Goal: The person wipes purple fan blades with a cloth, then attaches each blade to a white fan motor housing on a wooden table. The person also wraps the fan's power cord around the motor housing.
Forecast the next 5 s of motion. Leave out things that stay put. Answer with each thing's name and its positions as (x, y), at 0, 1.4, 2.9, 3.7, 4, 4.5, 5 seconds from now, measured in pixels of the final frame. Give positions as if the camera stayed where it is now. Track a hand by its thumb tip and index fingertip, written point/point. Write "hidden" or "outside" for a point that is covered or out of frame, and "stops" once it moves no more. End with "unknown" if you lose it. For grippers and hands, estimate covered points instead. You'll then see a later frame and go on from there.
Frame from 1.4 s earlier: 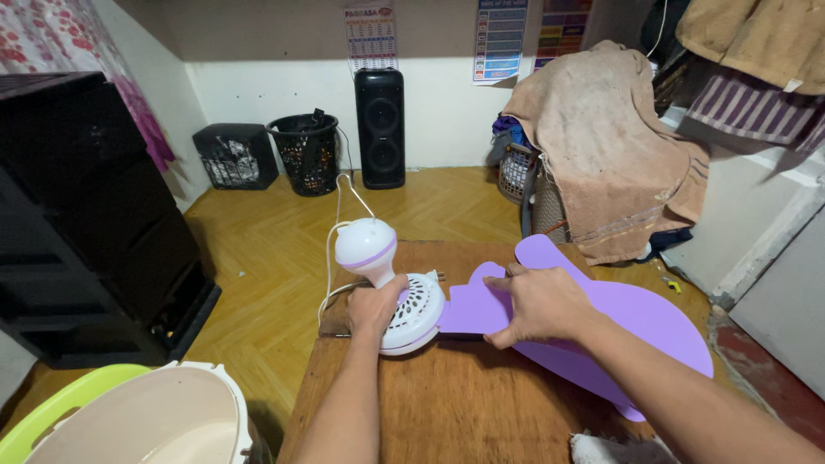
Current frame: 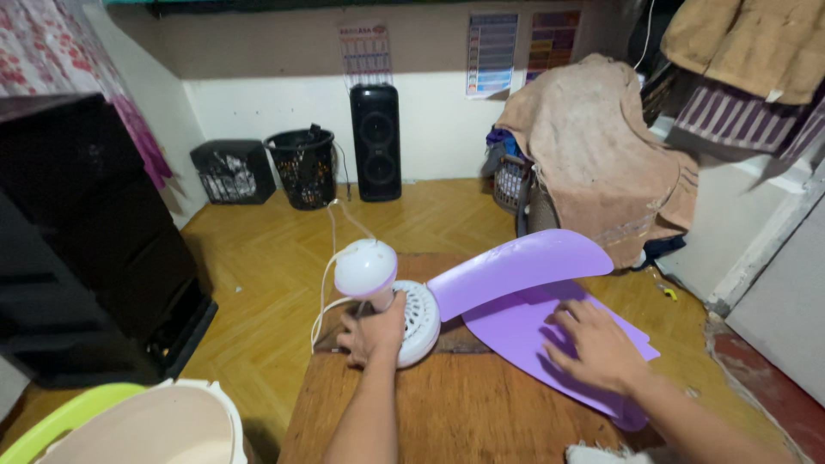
white fan motor housing: (391, 307) (392, 297) (393, 298) (406, 308) (414, 311) stops
purple fan blade: (522, 263) (442, 238) (431, 258) (435, 245) (353, 258) stops
purple fan blade: hidden (573, 300) (499, 264) (534, 417) (511, 432) (498, 425) (474, 430)
left hand: (407, 294)/(359, 314) (410, 296)/(350, 304) (412, 296)/(350, 303) (426, 310)/(384, 309) (433, 306)/(393, 308) (432, 308)/(372, 308) (434, 311)/(380, 310)
right hand: (546, 348)/(553, 321) (573, 313)/(581, 308) (550, 308)/(538, 291) (484, 393)/(487, 392) (460, 428)/(458, 421) (464, 432)/(456, 425) (449, 413)/(453, 382)

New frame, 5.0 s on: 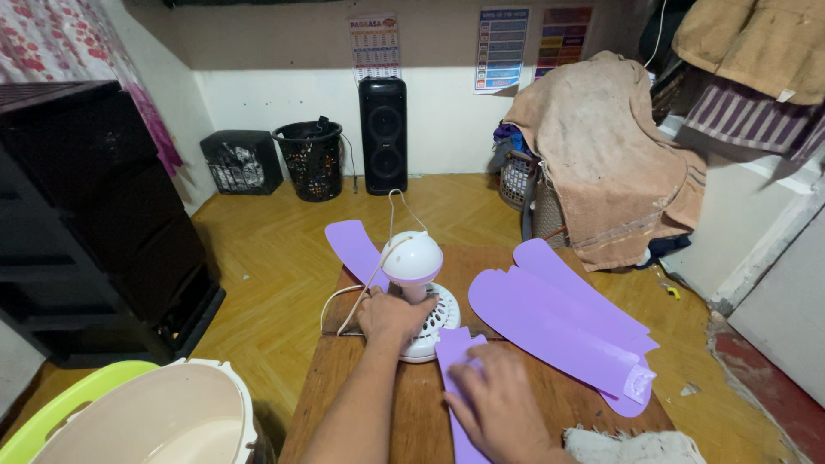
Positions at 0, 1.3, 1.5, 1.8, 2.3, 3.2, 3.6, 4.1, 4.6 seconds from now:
purple fan blade: (355, 251) (421, 228) (425, 229) (426, 228) (422, 227) (415, 226) (422, 229) (431, 233) (443, 247)
purple fan blade: (474, 419) (482, 424) (482, 426) (484, 424) (485, 426) (497, 431) (487, 434) (489, 437) (463, 426)
left hand: (438, 304)/(385, 302) (427, 300)/(394, 280) (428, 304)/(397, 280) (425, 304)/(401, 291) (426, 301)/(395, 282) (428, 303)/(401, 285) stops
right hand: (450, 402)/(455, 373) (460, 446)/(464, 373) (456, 441)/(460, 372) (453, 426)/(459, 370) (455, 425)/(459, 371) (448, 415)/(460, 368) (437, 407)/(452, 367) (432, 384)/(456, 349) (545, 341)/(558, 312)

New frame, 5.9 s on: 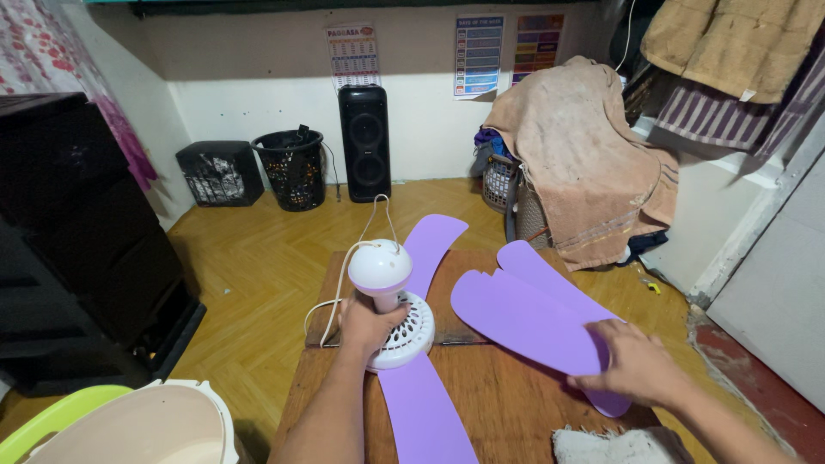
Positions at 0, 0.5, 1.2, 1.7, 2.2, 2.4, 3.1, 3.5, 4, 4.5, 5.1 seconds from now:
purple fan blade: (425, 415) (426, 413) (432, 421) (431, 421) (431, 419) (431, 419) (436, 433) (432, 419) (416, 421) stops
purple fan blade: (535, 329) (529, 298) (505, 268) (526, 288) (527, 297) (522, 295) (501, 328) (567, 362) (548, 346) (544, 339) (535, 335)
right hand: (572, 383)/(591, 324) (540, 349)/(578, 308) (550, 280)/(553, 254) (605, 245)/(599, 251) (614, 251)/(598, 258) (604, 247)/(590, 253) (526, 234)/(519, 241) (493, 295)/(498, 293) (466, 329)/(478, 324) (461, 335)/(470, 332) (462, 321)/(466, 318)

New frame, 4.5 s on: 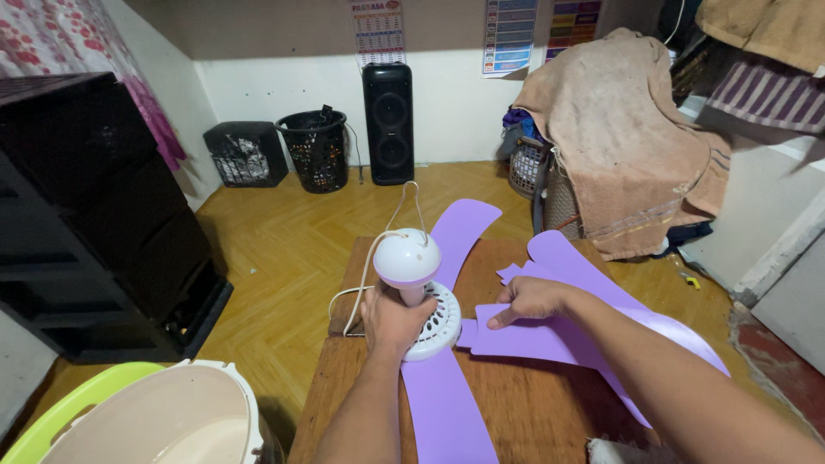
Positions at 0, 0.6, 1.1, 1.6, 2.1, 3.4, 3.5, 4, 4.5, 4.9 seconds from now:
purple fan blade: (586, 338) (576, 333) (578, 340) (576, 335) (577, 339) (586, 320) (586, 313) (576, 319) (570, 319) (570, 330)
left hand: (436, 302)/(401, 276) (436, 301)/(404, 284) (435, 298)/(403, 282) (435, 297)/(405, 282) (435, 298)/(403, 283) (440, 299)/(413, 287) (437, 296)/(411, 288) (439, 298)/(409, 291) (439, 301)/(403, 290) (441, 310)/(436, 288)
right hand: (492, 328)/(502, 325) (493, 314)/(497, 310) (494, 315)/(503, 314) (494, 311)/(501, 311) (490, 318)/(502, 318) (480, 311)/(490, 310) (480, 314)/(493, 314) (473, 315)/(483, 315) (555, 247)/(558, 251) (621, 291)/(619, 301)

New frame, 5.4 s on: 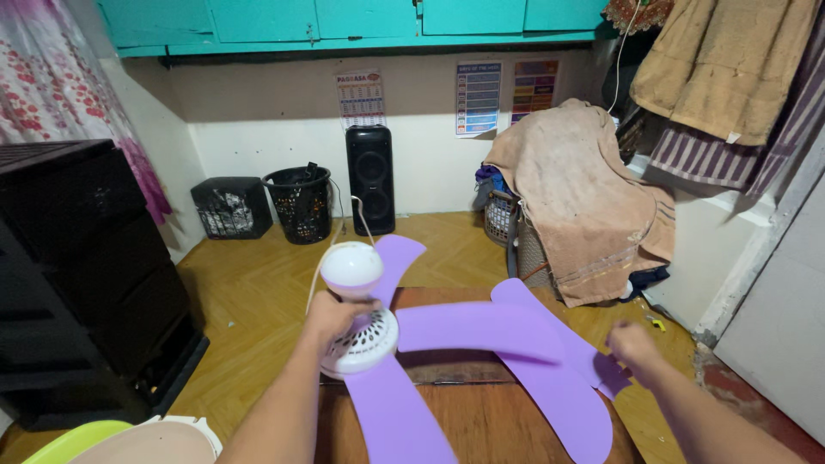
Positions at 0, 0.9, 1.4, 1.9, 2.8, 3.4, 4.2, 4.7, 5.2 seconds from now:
white fan motor housing: (357, 317) (377, 303) (393, 311) (410, 324) (426, 326) (427, 328) (432, 329) stops
purple fan blade: (396, 263) (308, 303) (297, 335) (299, 353) (304, 355) (298, 388) (301, 377) stops
purple fan blade: (393, 415) (529, 290) (503, 282) (496, 288) (493, 283) (478, 276) (487, 274) stops
purple fan blade: (480, 326) (426, 264) (409, 277) (374, 270) (381, 270) (365, 282) (374, 275) stops
purple fan blade: (557, 387) (546, 378) (559, 371) (575, 359) (573, 376) (572, 378) (574, 373) stops
left hand: (378, 307)/(371, 302) (394, 273)/(364, 291) (410, 281)/(376, 301) (432, 294)/(402, 314) (445, 329)/(410, 316) (448, 328)/(406, 323) (449, 323)/(413, 324) (451, 323)/(410, 315) (451, 321)/(410, 313)
right hand: (607, 336)/(605, 338) (533, 365)/(542, 337) (538, 342)/(532, 339) (532, 340)/(549, 348) (531, 355)/(540, 359) (535, 355)/(545, 359) (532, 357)/(542, 340) (508, 392)/(517, 341) (509, 389)/(517, 330)

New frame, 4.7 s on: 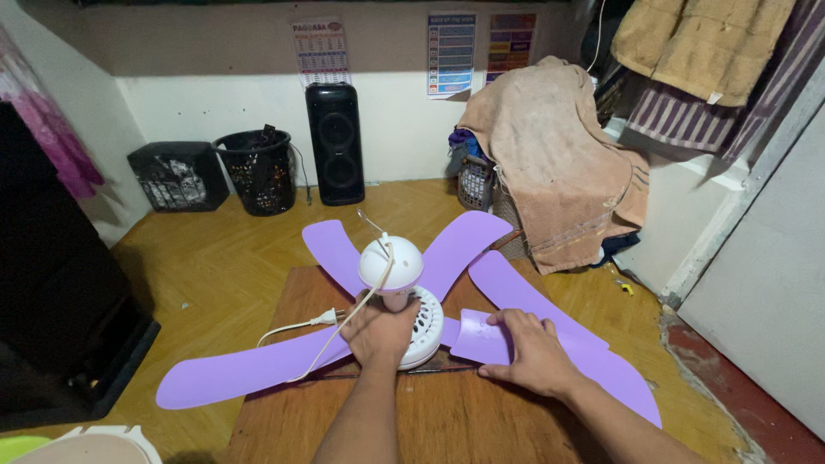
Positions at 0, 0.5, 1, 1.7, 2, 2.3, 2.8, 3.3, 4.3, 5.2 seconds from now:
right hand: (483, 374)/(493, 319) (485, 372)/(493, 307) (483, 375)/(489, 310) (485, 374)/(486, 308) (482, 375)/(484, 309) (482, 374)/(482, 309) (481, 375)/(481, 309) (479, 375)/(480, 308) (482, 355)/(468, 378) (469, 339)/(462, 350)

